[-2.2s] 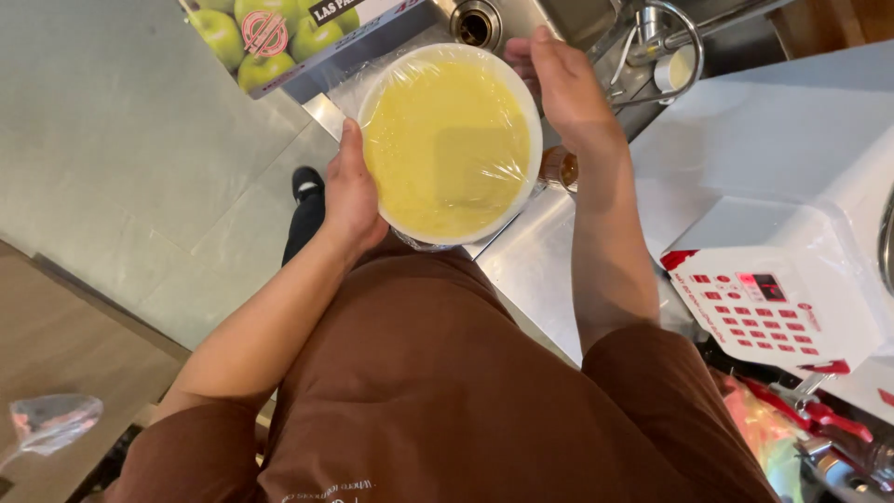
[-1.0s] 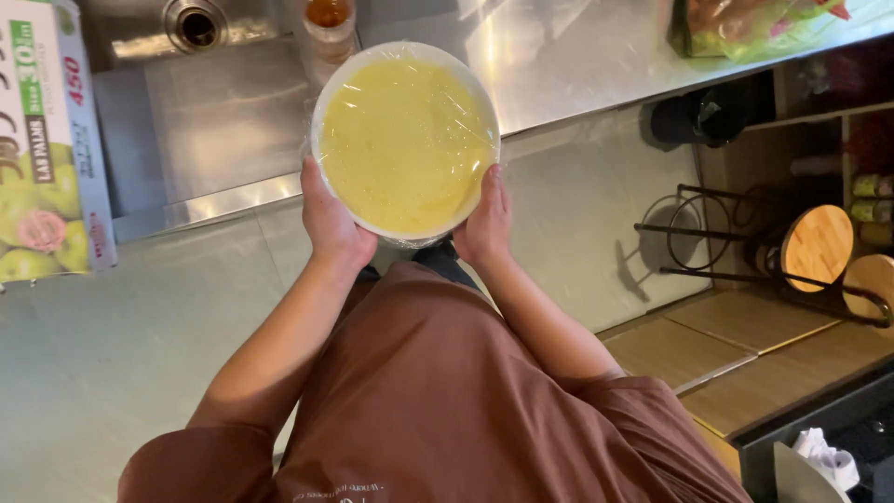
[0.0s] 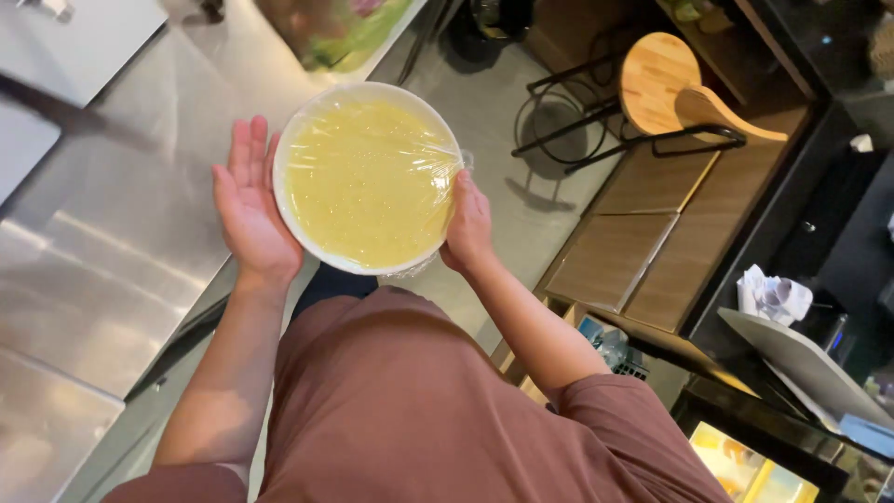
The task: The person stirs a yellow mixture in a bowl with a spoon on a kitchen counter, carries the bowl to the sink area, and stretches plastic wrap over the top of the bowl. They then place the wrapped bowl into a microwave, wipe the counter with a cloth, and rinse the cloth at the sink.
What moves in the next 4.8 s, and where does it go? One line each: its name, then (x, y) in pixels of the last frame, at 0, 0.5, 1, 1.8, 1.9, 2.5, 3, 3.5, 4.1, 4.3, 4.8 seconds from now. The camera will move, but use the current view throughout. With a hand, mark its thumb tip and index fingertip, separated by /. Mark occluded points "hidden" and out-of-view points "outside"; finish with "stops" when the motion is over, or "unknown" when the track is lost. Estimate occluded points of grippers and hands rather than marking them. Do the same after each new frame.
white bowl of yellow mixture with plastic wrap: (369, 177) (488, 43) outside outside outside outside outside outside stops
left hand: (214, 167)/(242, 120) outside outside outside outside outside outside outside outside outside outside
right hand: (464, 173)/(436, 166) (595, 26)/(563, 26) outside outside outside outside outside outside outside outside outside

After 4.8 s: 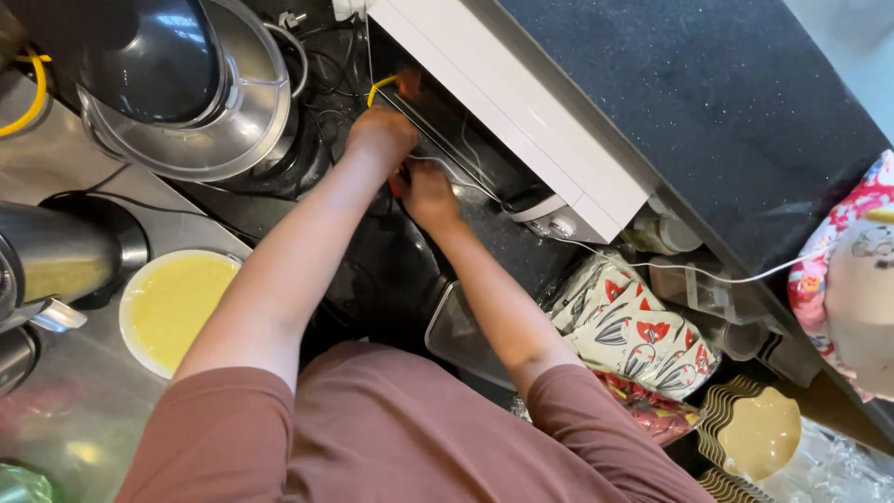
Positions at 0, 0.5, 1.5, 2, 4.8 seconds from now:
orange power strip: (398, 170) (384, 159) (381, 159) (361, 149) (378, 139)
black power cord with plug: hidden hidden (396, 146) (271, 207) (298, 189)
left hand: (411, 137)/(411, 131) (374, 132)/(373, 132) (388, 138)/(392, 133) (272, 208)/(257, 207) unknown
right hand: (398, 176)/(407, 157) (388, 165)/(399, 149) (390, 156)/(408, 163) (380, 136)/(373, 117) (591, 172)/(590, 181)

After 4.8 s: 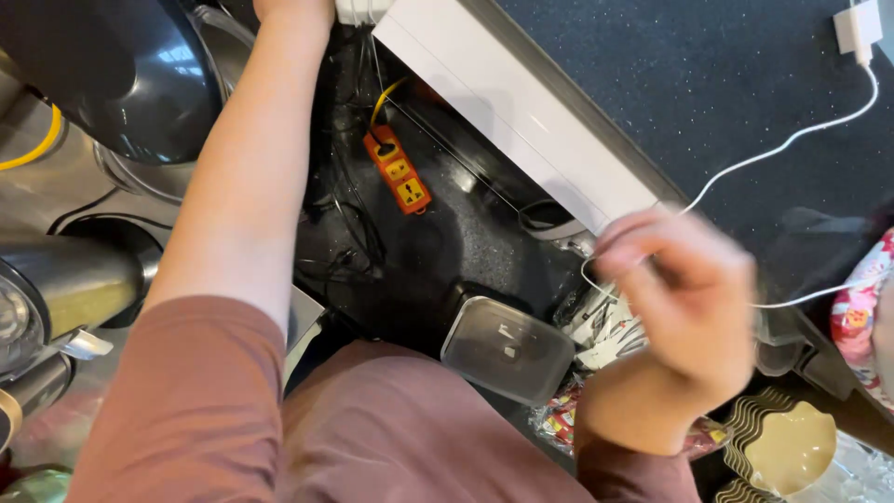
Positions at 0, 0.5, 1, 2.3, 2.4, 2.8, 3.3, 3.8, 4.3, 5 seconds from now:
orange power strip: (397, 170) (397, 170) (399, 156) (377, 174) (377, 174) (377, 174) (397, 176) (396, 179) (375, 149) (378, 192)
thick black power cord with plug: hidden hidden hidden (347, 218) (352, 217) (368, 216) (379, 202) (356, 117) (334, 134) (369, 133)
right hand: (624, 238)/(623, 246) (435, 289)/(447, 279) (383, 202)/(433, 148) (333, 178)/(323, 136) (334, 195)/(316, 166) (381, 181)/(380, 182) (364, 207)/(366, 191) (330, 164)/(337, 145) (365, 158)/(357, 136) (386, 131)/(371, 126)

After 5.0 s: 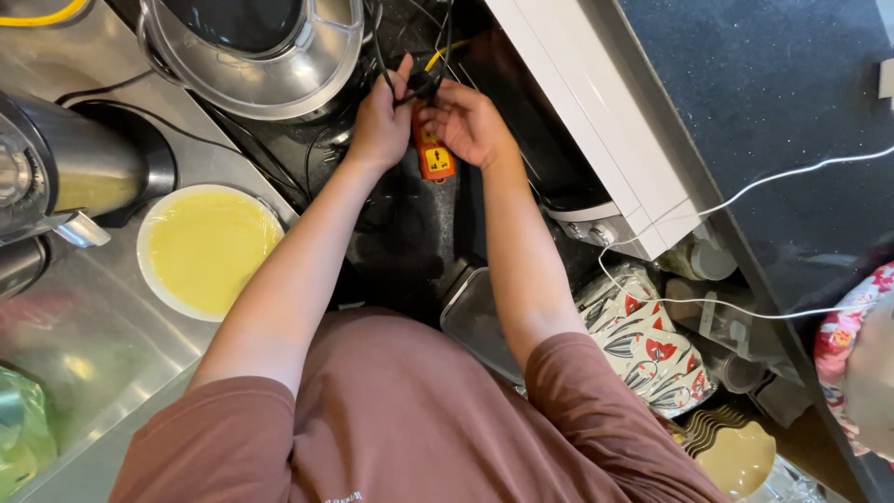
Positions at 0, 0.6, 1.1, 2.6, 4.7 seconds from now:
orange power strip: (432, 145) (432, 145) (432, 145) (424, 112) (375, 51)
thick black power cord with plug: (423, 87) (418, 87) (449, 76) hidden hidden
left hand: (408, 93)/(394, 90) (411, 102)/(385, 113) (387, 98)/(378, 107) (438, 184)/(440, 180) (447, 133)/(448, 93)
right hand: (441, 89)/(427, 81) (432, 81)/(419, 82) (432, 78)/(433, 57) (477, 96)/(489, 62) outside

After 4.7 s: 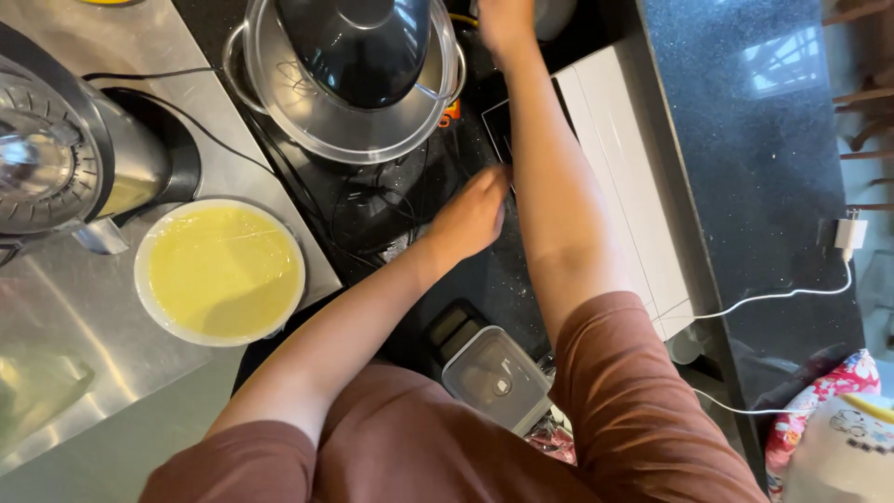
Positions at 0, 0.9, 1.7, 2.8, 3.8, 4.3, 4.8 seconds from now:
dark container with gray lid: (496, 377) (496, 377) (496, 377) (496, 377) (496, 377) (496, 377) (509, 411)
orange power strip: (448, 113) (460, 111) (459, 133) (463, 125) (447, 139) (473, 140) (510, 142)
left hand: (498, 200)/(507, 166) (459, 156)/(431, 124) (464, 158)/(438, 130) (422, 183)/(420, 165) (283, 390)/(281, 382) (161, 336)/(154, 320) (140, 287)/(160, 275)
right hand: outside outside (469, 60)/(469, 51) (470, 142)/(480, 145) (458, 124)/(472, 121) (469, 185)/(480, 176) (458, 370)/(473, 353)

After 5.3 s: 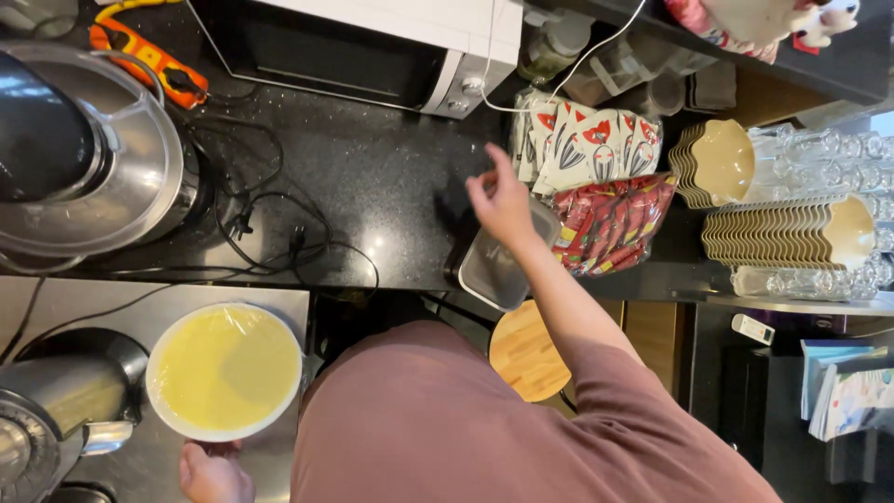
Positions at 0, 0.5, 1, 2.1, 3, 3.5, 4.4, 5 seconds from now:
white bowl of yellow mixture with plastic wrap: (223, 372) (223, 372) (223, 372) (222, 365) (219, 369) (225, 364) (333, 326) (422, 251)
white charger with cable: (587, 53) (621, 10) hidden hidden hidden hidden hidden hidden
white microwave door with dark window: (332, 56) (332, 56) (332, 56) (296, 176) (286, 205) (305, 206) stops
left hand: (191, 438)/(202, 421) (174, 434)/(202, 411) (173, 451)/(185, 434) (174, 431)/(179, 411) (165, 431)/(155, 411) (175, 423)/(179, 402) (276, 381)/(276, 361) (364, 286)/(365, 268)
right hand: (469, 185)/(488, 147) outside unknown

